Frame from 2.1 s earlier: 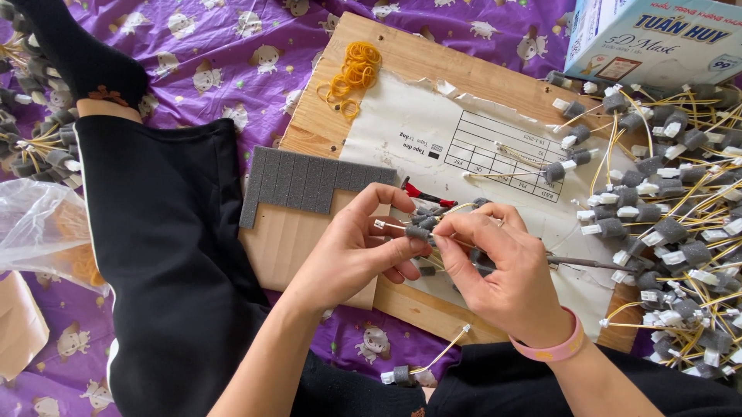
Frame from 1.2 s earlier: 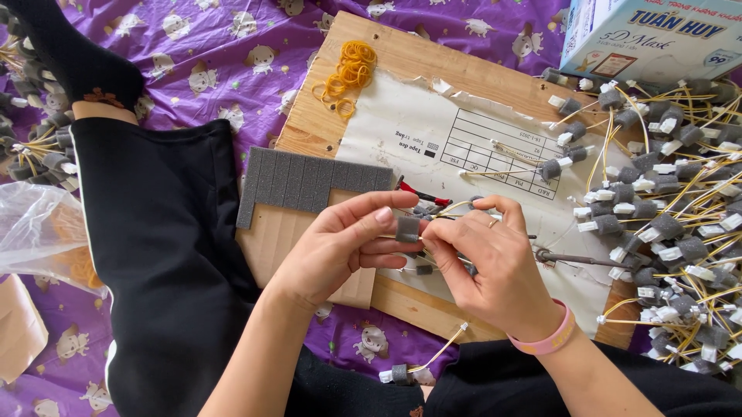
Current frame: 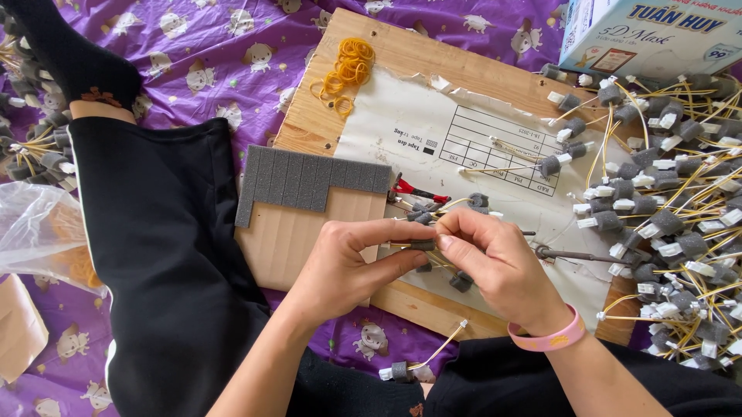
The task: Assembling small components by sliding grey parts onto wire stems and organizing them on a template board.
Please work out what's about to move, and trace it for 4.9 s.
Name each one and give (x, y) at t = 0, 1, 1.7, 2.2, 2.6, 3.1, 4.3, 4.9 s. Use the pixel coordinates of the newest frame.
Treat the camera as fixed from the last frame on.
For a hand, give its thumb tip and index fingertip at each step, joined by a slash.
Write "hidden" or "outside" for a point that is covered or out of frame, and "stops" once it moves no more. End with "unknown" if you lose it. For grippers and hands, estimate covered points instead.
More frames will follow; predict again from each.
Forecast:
yellow wire with white plugs and grey foam: (434, 244) (433, 244) (448, 240) (448, 240) hidden hidden hidden hidden
yellow wire with white plugs and grey foam: (429, 357) (429, 357) (429, 357) (432, 354) (418, 226) (421, 198) (431, 204) (432, 204)
small grey foam strip: (243, 212) (243, 212) (243, 212) (243, 212) (243, 212) (243, 212) (244, 209) (245, 231)
left hand: (427, 259)/(435, 232) (423, 247)/(425, 248) (430, 261)/(426, 256) (460, 352)/(474, 331) (416, 226)/(428, 209) (391, 167)/(399, 161) (237, 219)/(250, 196) (237, 241)/(260, 222)
right hand: (441, 239)/(438, 255) (439, 244)/(438, 258) (487, 197)/(478, 193) (499, 197)/(493, 188) (420, 246)/(406, 210) (428, 192)/(419, 185) (434, 202)/(418, 187) (436, 202)/(421, 187)

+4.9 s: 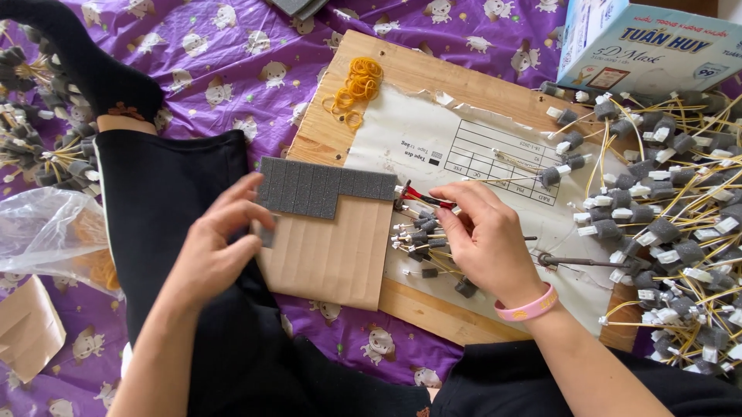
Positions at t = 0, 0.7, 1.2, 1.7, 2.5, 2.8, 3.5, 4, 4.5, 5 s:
yellow wire with white plugs and grey foam: (441, 207) (439, 208) (438, 206) (437, 207) (438, 207) (439, 206) (445, 204) (433, 216) (438, 222) (430, 228)
small grey foam strip: (264, 233) (414, 229) (426, 212) (425, 212) (424, 213) (425, 210) (431, 207) (420, 200) (425, 220) (419, 221)
left hand: (254, 244)/(275, 226) (414, 230)/(394, 198) (422, 215)/(395, 200) (423, 213)/(396, 199) (422, 211)/(396, 199) (432, 208)/(398, 197) (435, 251)/(447, 260) (380, 199)/(426, 195) (425, 237)/(426, 198) (385, 191)/(409, 195)
right hand: (442, 208)/(428, 194) (442, 210)/(432, 193) (445, 207)/(435, 196) (444, 209)/(434, 196) (446, 209)/(436, 195) (445, 214)/(433, 198) (456, 192)/(451, 196) (441, 213)/(438, 220) (445, 211)/(443, 215) (443, 228)/(439, 226)

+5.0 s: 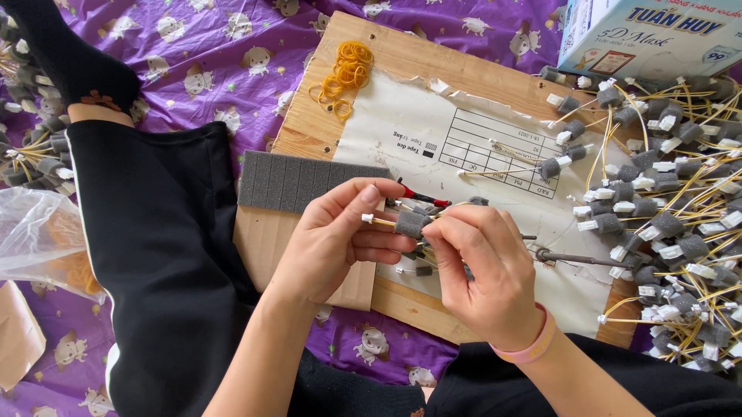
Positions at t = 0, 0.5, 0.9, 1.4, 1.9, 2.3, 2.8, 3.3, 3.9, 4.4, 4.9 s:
yellow wire with white plugs and grey foam: (422, 231) (425, 227) (426, 231) (427, 234) (430, 237) (450, 240) (404, 277) stops
yellow wire with white plugs and grey foam: (514, 171) (514, 171) (514, 171) (514, 171) (514, 171) (514, 171) (514, 171) (518, 175) (424, 197) (414, 204) (431, 203)
small grey foam strip: (410, 224) (411, 223) (416, 229) (415, 235) (417, 238) (429, 235) (380, 267) stops
left hand: (373, 190)/(400, 193) (394, 215)/(405, 193) (419, 244)/(418, 217) (421, 248)/(422, 223) (425, 246)/(428, 227) (425, 234)/(428, 229) (395, 225)/(404, 219) (316, 201)/(320, 200) (335, 207)/(336, 210) (329, 221)/(321, 197) (303, 209)/(308, 196)
right hand: (437, 230)/(432, 228) (438, 225)/(435, 229) (433, 231)/(430, 236) (434, 238)/(433, 240) (435, 234)/(435, 240) (496, 193)/(494, 195) (515, 178)/(507, 169) (515, 172)/(522, 175) (453, 200)/(435, 198) (445, 224)/(424, 199) (445, 220)/(429, 190)

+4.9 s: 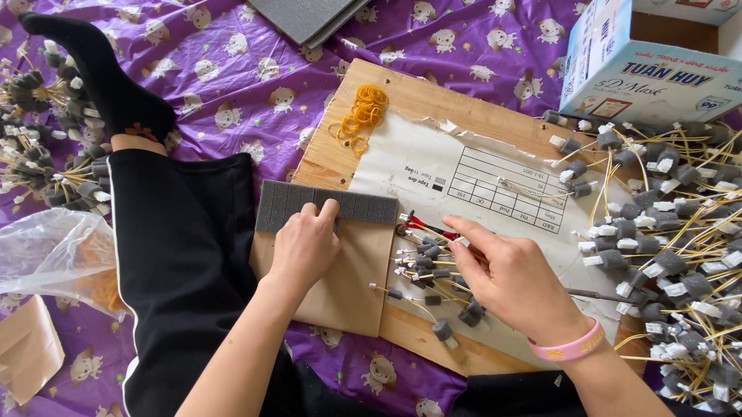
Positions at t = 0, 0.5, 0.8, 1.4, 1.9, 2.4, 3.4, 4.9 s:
yellow wire with white plugs and grey foam: (450, 239) (451, 240) (449, 242) (456, 238) (450, 234) (448, 234) (440, 248) (449, 286)
small grey foam strip: (330, 226) (311, 219) (325, 245) (421, 243) (430, 237) (432, 237) (422, 251) (435, 284)
left hand: (320, 236)/(325, 224) (304, 229)/(332, 215) (321, 238)/(331, 245) (420, 249)/(396, 239) (429, 241)/(400, 235) (431, 227)/(397, 238) (394, 225)/(425, 245) (438, 297)/(445, 263)
right hand: (457, 252)/(442, 223) (457, 250)/(443, 227) (459, 250)/(444, 230) (457, 247)/(446, 233) (458, 248)/(446, 232) (450, 247)/(441, 232) (448, 250)/(444, 255) (457, 281)/(453, 299)

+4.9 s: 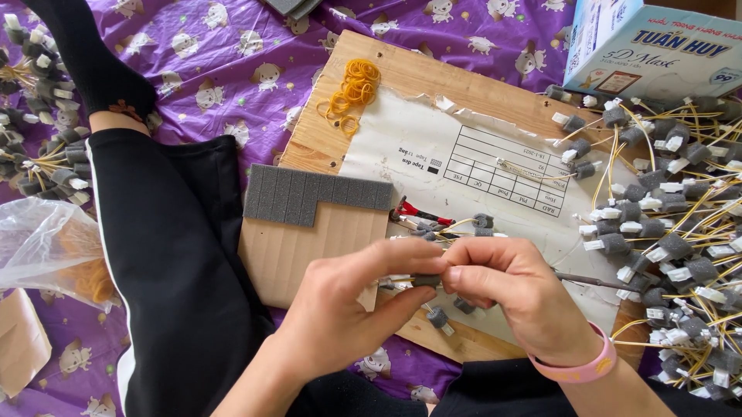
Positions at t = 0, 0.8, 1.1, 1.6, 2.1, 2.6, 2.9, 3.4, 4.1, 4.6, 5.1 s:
yellow wire with white plugs and grey foam: (441, 280) (454, 257) (457, 249) (444, 260) (444, 260) hidden hidden hidden hidden hidden hidden
yellow wire with white plugs and grey foam: (541, 176) (541, 176) (541, 180) (561, 175) (439, 219) (441, 223) (442, 222) (446, 224) (442, 238) stops
small grey foam strip: (425, 280) (431, 256) hidden hidden hidden hidden hidden hidden hidden hidden hidden
small grey foam strip: (308, 213) (308, 213) (308, 213) (306, 215) (304, 211) (301, 207) (287, 215) (333, 221) (335, 225) (334, 214) (368, 229)
left hand: (430, 292)/(436, 256) (432, 268)/(437, 265) (436, 267)/(437, 261) (325, 226)/(308, 208) (310, 222)/(301, 204) (289, 213)/(298, 208) (278, 233)/(300, 216) (330, 227)/(341, 217) (334, 228)/(345, 218) (334, 224)/(331, 184) (370, 235)/(369, 233)
right hand: (450, 272)/(447, 291) (601, 185)/(585, 180) (558, 190)/(539, 175) (559, 160)/(559, 171) (449, 220)/(430, 214) (440, 234)/(428, 215) (446, 232)/(430, 220) (457, 215)/(448, 226) (692, 139)/(688, 152) (435, 249)/(453, 162) (452, 245)/(439, 177)

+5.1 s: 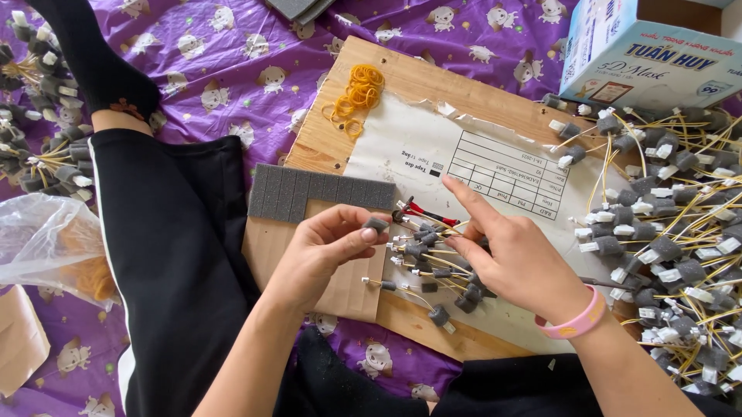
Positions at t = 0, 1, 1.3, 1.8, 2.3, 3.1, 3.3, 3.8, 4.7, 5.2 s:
yellow wire with white plugs and grey foam: (448, 232) (444, 227) (444, 226) (444, 227) (444, 226) (443, 238) (441, 247) (439, 246) (437, 241) (447, 267)
small grey foam strip: (376, 226) (429, 224) (429, 225) (429, 227) (427, 228) (434, 217) (428, 232) (424, 243) (421, 237) (432, 267)
left hand: (376, 233)/(375, 231) (429, 231)/(423, 233) (427, 232)/(421, 233) (427, 234)/(419, 234) (432, 222)/(425, 230) (381, 215)/(424, 217) (391, 212)/(430, 226) (422, 253)/(420, 229) (406, 240)/(421, 207) (431, 273)/(443, 250)
right hand: (454, 244)/(442, 178) (451, 238)/(440, 195) (452, 238)/(441, 195) (454, 235)/(437, 199) (454, 236)/(436, 205) (453, 247)/(453, 243) (448, 253)/(449, 249) (448, 253)/(446, 250) (442, 249)/(440, 251) (450, 263)/(444, 277)

